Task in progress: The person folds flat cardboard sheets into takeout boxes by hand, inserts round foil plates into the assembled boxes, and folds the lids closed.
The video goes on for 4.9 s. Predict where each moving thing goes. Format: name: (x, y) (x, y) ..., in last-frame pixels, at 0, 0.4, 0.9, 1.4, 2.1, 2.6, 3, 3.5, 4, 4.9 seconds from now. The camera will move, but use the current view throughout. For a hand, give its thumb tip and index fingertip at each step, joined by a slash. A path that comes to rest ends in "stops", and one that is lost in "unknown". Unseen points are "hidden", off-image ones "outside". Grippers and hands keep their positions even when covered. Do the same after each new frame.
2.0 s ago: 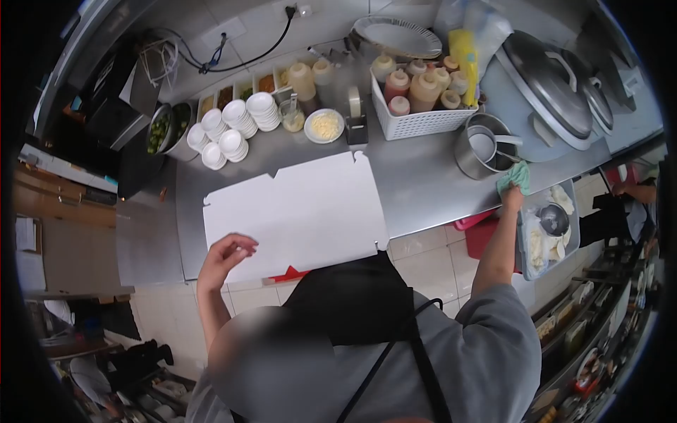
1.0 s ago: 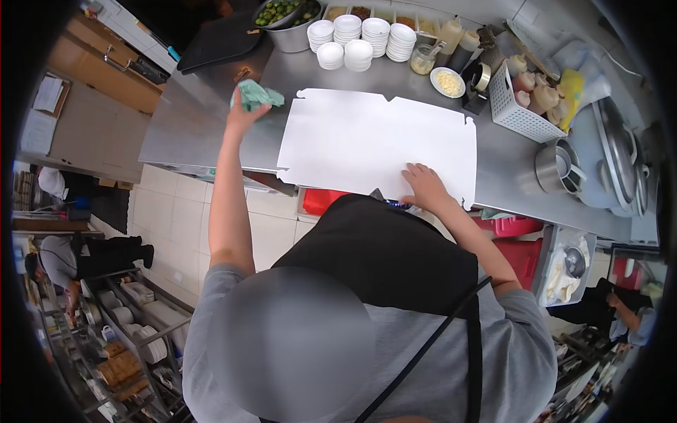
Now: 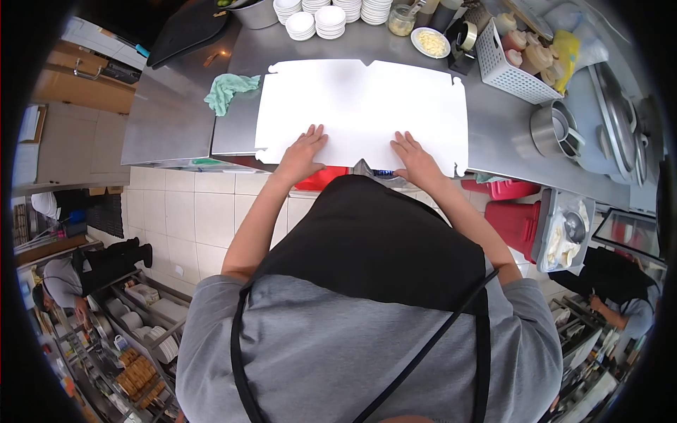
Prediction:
white and brown cardboard box sheets: (363, 112) (363, 110) (363, 108) (364, 113) (364, 112) (363, 101) (373, 39) (374, 52) (368, 49) (376, 73)
left hand: (320, 167)/(326, 136) (317, 164)/(325, 141) (321, 153)/(322, 149) (321, 166)/(323, 156) (319, 163)/(323, 155) (315, 137)/(327, 129) (309, 8)/outside (244, 28)/(246, 25) (248, 44)/(245, 33) (314, 48)/(318, 42)
right hand: (399, 174)/(394, 143) (399, 172)/(395, 144) (400, 154)/(397, 153) (398, 170)/(395, 160) (400, 170)/(396, 159) (408, 145)/(407, 138) (450, 21)/(454, 13) (509, 54)/(513, 46) (501, 62)/(505, 56) (447, 72)/(447, 63)

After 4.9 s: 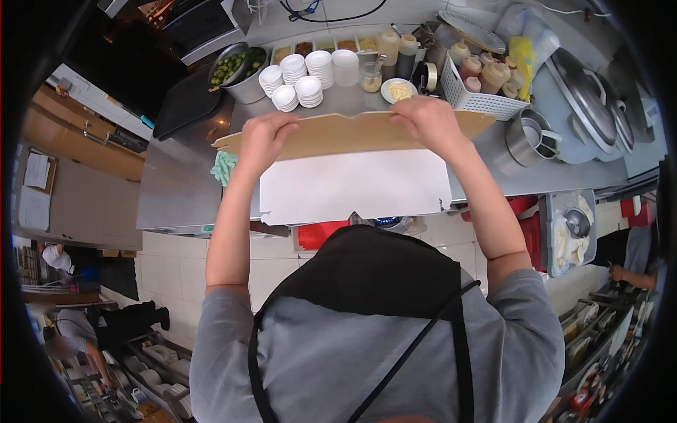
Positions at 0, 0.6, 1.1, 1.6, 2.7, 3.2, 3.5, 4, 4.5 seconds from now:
white and brown cardboard box sheets: (353, 133) (354, 167) (351, 158) (352, 158) (356, 157) (349, 153) (321, 173) (253, 164) (260, 176)
left hand: (293, 125)/(296, 120) (324, 219)/(328, 211) (333, 195)/(333, 197) (342, 178)/(339, 159) (307, 177)/(296, 161) (288, 203)/(270, 200) (301, 179)/(313, 175) (228, 204)/(226, 196) (319, 236)/(300, 213)
right hand: (404, 122)/(402, 114) (393, 212)/(390, 208) (378, 190)/(388, 191) (375, 180)/(366, 165) (394, 169)/(395, 151) (400, 181)/(406, 182) (355, 211)/(351, 210) (355, 199)/(325, 178) (331, 203)/(315, 201)

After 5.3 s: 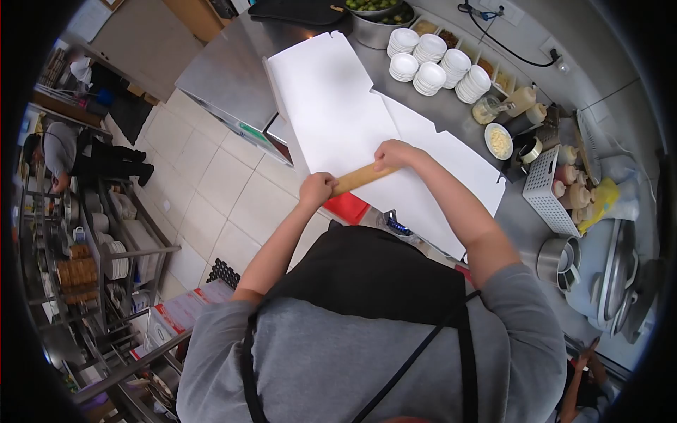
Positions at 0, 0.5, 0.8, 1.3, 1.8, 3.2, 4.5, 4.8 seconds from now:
white and brown cardboard box sheets: (330, 111) (330, 100) (327, 97) (329, 105) (201, 64) (431, 182) (427, 172) (432, 165)
left hand: (335, 182)/(333, 182) (352, 167)/(348, 150) (355, 172)/(346, 148) (324, 178)/(328, 158) (111, 162)/(118, 149) (367, 199)/(378, 188) (380, 193)/(383, 187) (397, 171)/(388, 171)
right hand: (377, 169)/(381, 164) (349, 159)/(348, 145) (359, 153)/(358, 134) (395, 124)/(394, 111) (413, 28)/outside (441, 243)/(441, 227) (434, 221)/(436, 223) (438, 210)/(443, 218)

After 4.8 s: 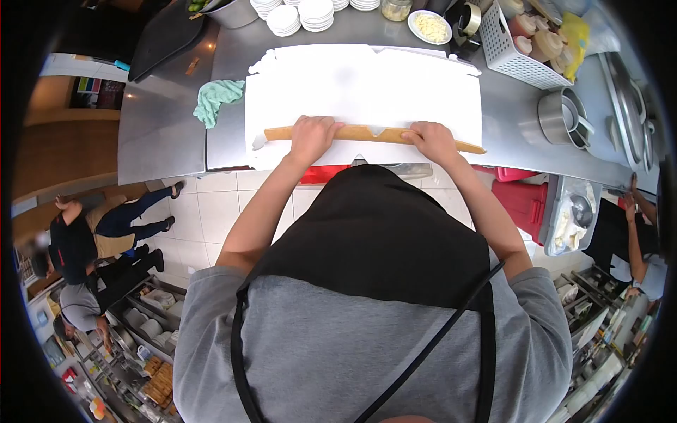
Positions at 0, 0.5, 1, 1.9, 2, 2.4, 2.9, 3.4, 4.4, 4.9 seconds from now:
white and brown cardboard box sheets: (370, 94) (371, 94) (375, 95) (368, 96) (363, 99) (263, 135) (253, 120) (250, 124) (241, 105) (235, 94)
left hand: (338, 124)/(330, 130) (358, 114)/(354, 91) (306, 107)/(292, 86) (277, 141)/(249, 128) (275, 158)/(240, 155) (258, 148)/(260, 130) (227, 144)/(215, 143) (306, 198)/(292, 175) (285, 160)/(282, 163) (291, 132)/(282, 125)
right hand: (405, 136)/(416, 139) (392, 118)/(388, 97) (438, 113)/(447, 95) (442, 155)/(444, 151) (441, 155)/(445, 153) (334, 199)/(336, 196) (347, 176)/(309, 150) (337, 164)/(316, 153) (317, 119)/(320, 114) (279, 120)/(264, 111)

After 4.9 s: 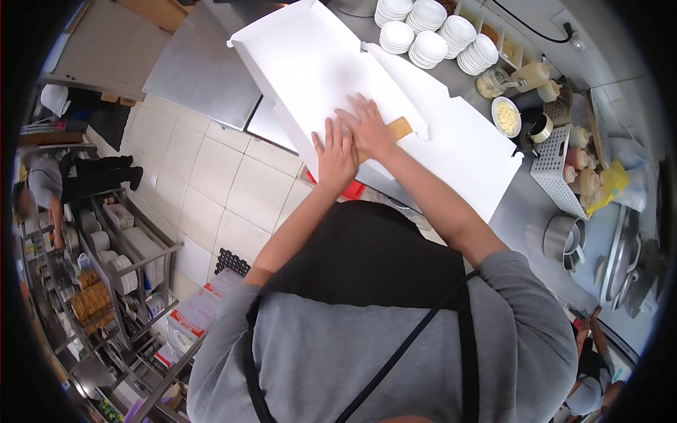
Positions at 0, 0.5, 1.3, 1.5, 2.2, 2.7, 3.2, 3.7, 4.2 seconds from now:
white and brown cardboard box sheets: (323, 79) (322, 75) (349, 139) (349, 143) (335, 98) (338, 119) (339, 116) (343, 116) (345, 117)
left hand: (354, 146)/(348, 134) (352, 148)/(344, 126) (310, 190)/(320, 173) (309, 191)/(320, 175) (301, 132)/(287, 122) (383, 134)/(381, 109) (388, 140)/(383, 113) (333, 179)/(324, 148) (316, 174)/(320, 150)
right hand: (348, 128)/(340, 112) (392, 89)/(395, 73) (434, 165)/(422, 141) (417, 158)/(390, 147) (383, 111)/(388, 106) (392, 136)/(404, 122) (376, 123)/(378, 102) (364, 128)/(370, 104) (405, 120)/(421, 99)

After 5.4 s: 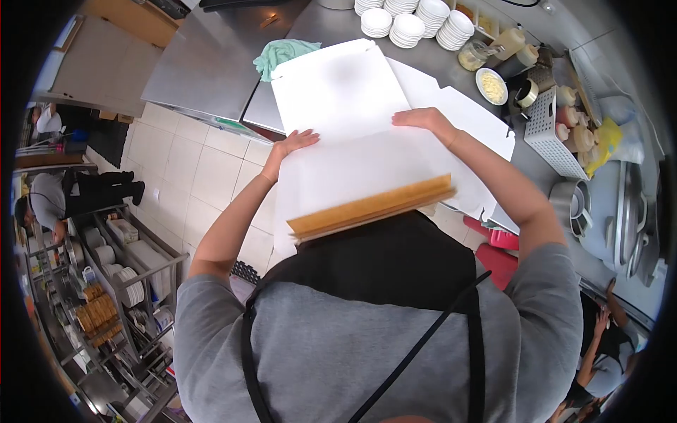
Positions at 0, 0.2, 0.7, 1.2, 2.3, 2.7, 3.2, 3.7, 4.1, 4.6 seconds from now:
white and brown cardboard box sheets: (354, 137) (335, 74) (338, 84) (340, 85) (337, 91) (338, 87) (338, 84) (342, 83) (343, 86) (338, 69)
left hand: (309, 157)/(317, 140) (306, 136)/(301, 128) (308, 122)/(291, 114) (309, 122)/(287, 109) (375, 114)/(375, 92) (372, 116)/(370, 96) (307, 106)/(299, 88) unknown
right hand: (410, 133)/(395, 123) (394, 116)/(394, 108) (387, 110)/(390, 105) (385, 110)/(389, 103) (398, 89)/(405, 82) (375, 93)/(372, 111) (378, 88)/(378, 108) (357, 96)/(357, 112) (432, 94)/(427, 108) (398, 102)/(404, 91)

